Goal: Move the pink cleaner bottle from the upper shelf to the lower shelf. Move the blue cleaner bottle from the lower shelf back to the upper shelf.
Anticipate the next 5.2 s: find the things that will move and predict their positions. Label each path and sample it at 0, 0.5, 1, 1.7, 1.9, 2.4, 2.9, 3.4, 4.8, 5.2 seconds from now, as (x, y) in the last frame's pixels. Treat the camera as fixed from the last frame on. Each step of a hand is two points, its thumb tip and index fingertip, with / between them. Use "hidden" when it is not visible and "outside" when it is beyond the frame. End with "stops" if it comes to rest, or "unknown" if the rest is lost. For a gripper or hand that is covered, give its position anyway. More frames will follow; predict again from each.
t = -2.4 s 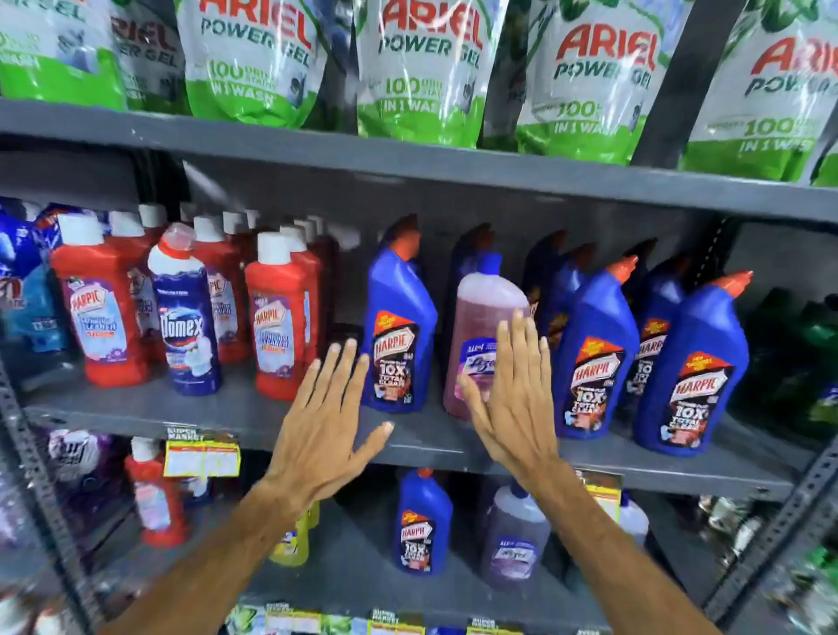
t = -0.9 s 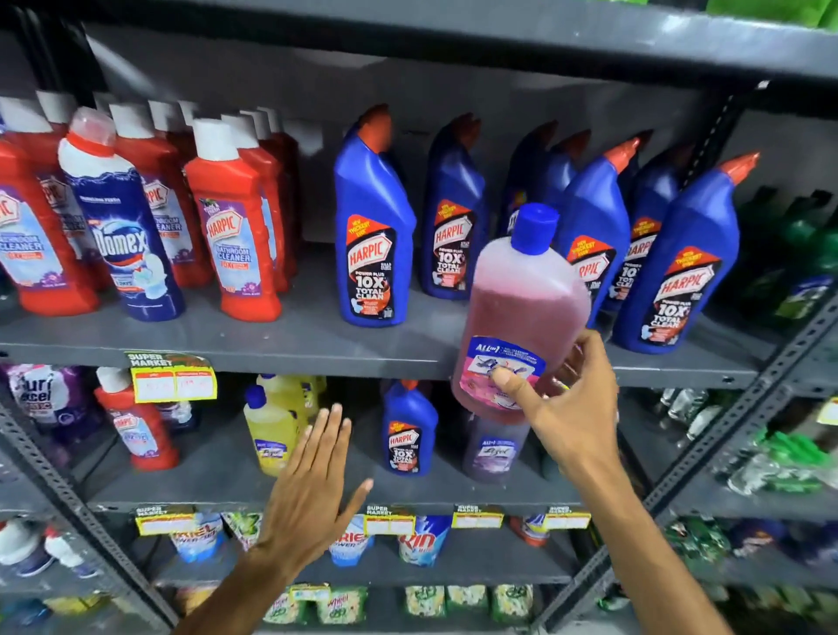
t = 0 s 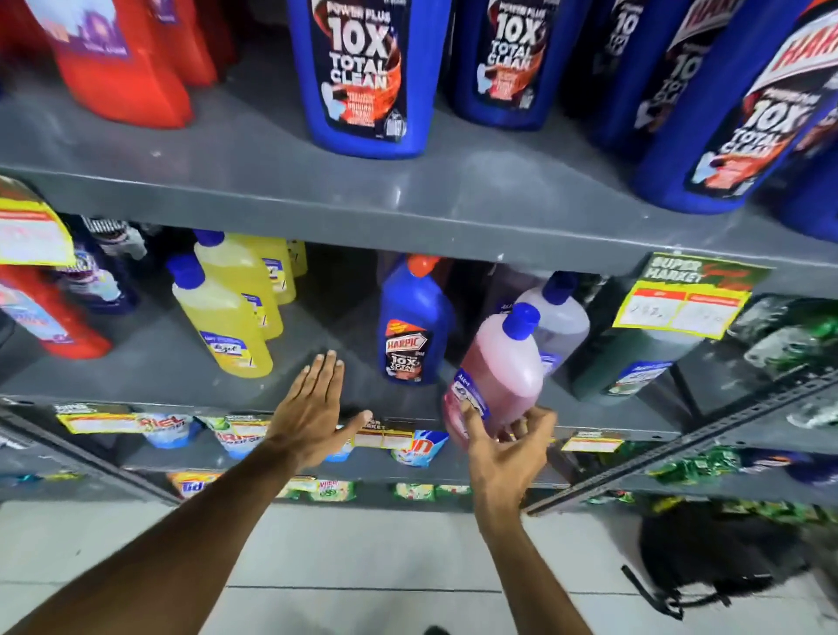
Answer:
pink Lizol cleaner bottle: (495, 377) (479, 338) (490, 349) stops
blue Harpic cleaner bottle: (412, 325) (412, 325) (412, 325) (402, 332) (410, 352) (498, 204) outside (537, 2) (535, 32) (552, 41)
left hand: (366, 413)/(334, 361) (368, 413)/(332, 360) (366, 409)/(333, 362) (366, 410)/(334, 359) (374, 431)/(351, 358) (346, 229)/(228, 39) (367, 202)/(262, 83) (366, 203)/(270, 99) (369, 192)/(274, 98) (359, 252)/(277, 127)
right hand: (464, 410)/(509, 405) (450, 366)/(498, 365) (400, 319)/(442, 271) (394, 338)/(416, 302) (399, 362)/(425, 323) (498, 166)/(602, 5) outside outside (512, 149)/(547, 87) (577, 167)/(636, 115)

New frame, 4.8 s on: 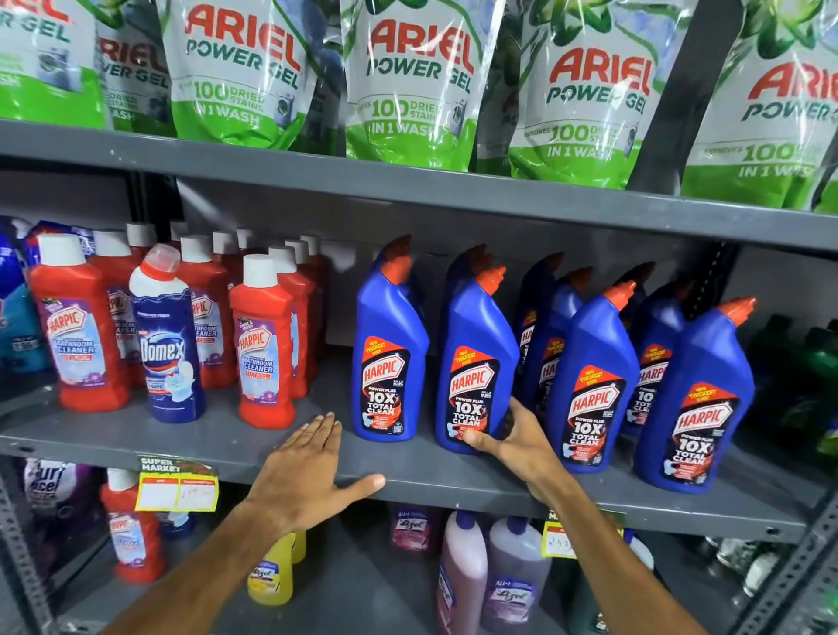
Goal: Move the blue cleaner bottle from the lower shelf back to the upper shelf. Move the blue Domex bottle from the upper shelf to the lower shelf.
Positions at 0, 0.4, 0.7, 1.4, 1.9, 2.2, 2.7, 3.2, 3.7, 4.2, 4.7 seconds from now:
pink Lizol cleaner bottle: (462, 576) (462, 576) (462, 576) (453, 561) (415, 545) (417, 547) (417, 544) (417, 552) stops
left hand: (381, 477)/(337, 413) (374, 505)/(339, 436) (365, 621)/(347, 543) outside/(334, 588) outside/(338, 579) outside/(338, 578) outside/(339, 576) outside/(339, 577) (256, 605)/(222, 521) (58, 473)/(4, 401) (58, 477)/(49, 416)
right hand: (460, 439)/(479, 402) (488, 457)/(513, 431) (475, 581)/(497, 554) (431, 606)/(463, 594) (400, 606)/(423, 575) (408, 611)/(426, 578) (407, 611)/(425, 577) (413, 604)/(452, 560) (281, 557)/(285, 516) (147, 405)/(175, 361) (159, 381)/(208, 348)

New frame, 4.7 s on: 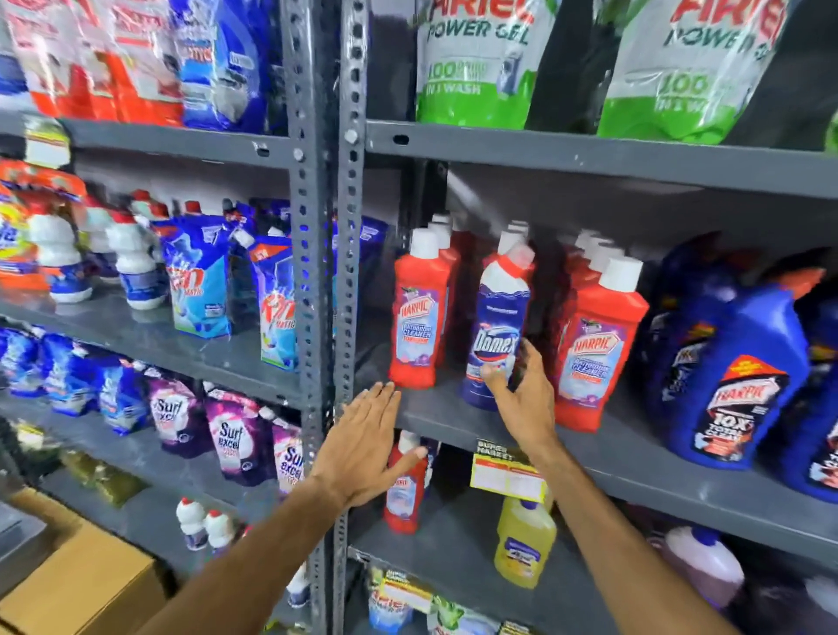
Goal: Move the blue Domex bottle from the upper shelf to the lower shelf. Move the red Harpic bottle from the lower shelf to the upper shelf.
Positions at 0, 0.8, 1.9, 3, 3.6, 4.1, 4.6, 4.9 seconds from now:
blue Domex bottle: (499, 330) (471, 377) (466, 509) (455, 483) stops
red Harpic bottle: (405, 487) (405, 487) (405, 487) (405, 487) (417, 506) (442, 461) (489, 337) (486, 331)
left hand: (421, 447)/(392, 389) (409, 511)/(382, 443) (418, 562)/(379, 521) (415, 559)/(379, 520) (410, 567)/(374, 516) (417, 499)/(378, 432) (439, 423)/(390, 370) (438, 421)/(390, 377)
right hand: (485, 371)/(517, 342) (448, 441)/(477, 404) (449, 544)/(468, 521) (403, 516)/(426, 494) (410, 527)/(426, 501) (430, 493)/(448, 458) (478, 355)/(497, 333) (476, 343)/(495, 320)

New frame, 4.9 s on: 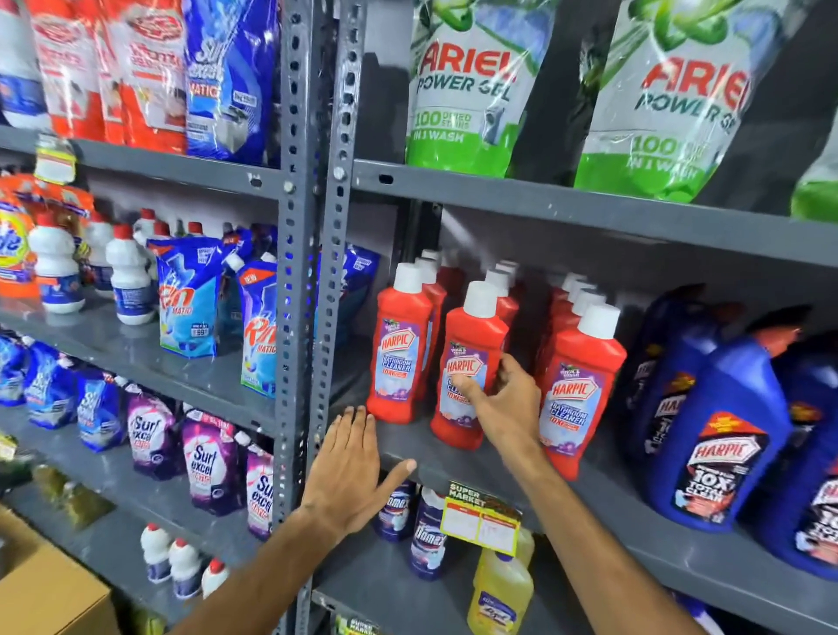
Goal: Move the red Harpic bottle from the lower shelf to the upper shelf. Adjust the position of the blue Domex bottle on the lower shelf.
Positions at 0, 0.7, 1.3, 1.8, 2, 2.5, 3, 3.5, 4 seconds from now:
blue Domex bottle: (429, 530) (429, 530) (429, 530) (429, 530) (429, 530) (439, 516) (388, 512) stops
red Harpic bottle: (469, 368) (470, 370) (471, 367) (496, 373) stops
left hand: (410, 459)/(367, 409) (410, 463)/(366, 417) (410, 460)/(366, 413) (387, 584)/(356, 528) (380, 601)/(352, 552) (383, 605)/(342, 554) stops
right hand: (453, 380)/(475, 358) (451, 436)/(469, 404) (452, 437)/(478, 406) (433, 565)/(425, 560) (422, 614)/(426, 577) (418, 566)/(438, 546) (372, 563)/(388, 540) (365, 557)/(385, 535) (365, 560)/(389, 535)

